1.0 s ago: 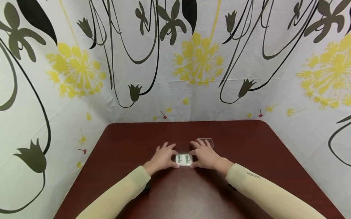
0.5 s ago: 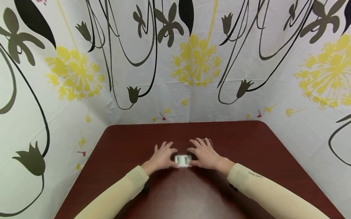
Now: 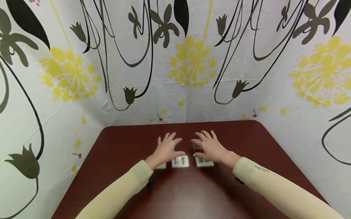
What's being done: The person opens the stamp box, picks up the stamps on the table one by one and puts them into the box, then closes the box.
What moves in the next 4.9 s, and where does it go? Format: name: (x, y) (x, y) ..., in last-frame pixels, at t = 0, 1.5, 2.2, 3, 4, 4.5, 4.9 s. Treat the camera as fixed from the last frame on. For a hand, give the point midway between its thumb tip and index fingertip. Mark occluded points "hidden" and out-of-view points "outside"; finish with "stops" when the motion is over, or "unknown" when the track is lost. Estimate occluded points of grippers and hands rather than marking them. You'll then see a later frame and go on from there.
clear plastic box lid: (200, 144) (200, 144) (202, 143) (201, 144) (204, 148) (205, 156) (205, 159)
left hand: (187, 146) (198, 142) (199, 144) (199, 145) (202, 149) (203, 157) (203, 159)
right hand: (196, 148) (209, 143) (209, 143) (209, 144) (212, 148) (214, 156) (213, 159)

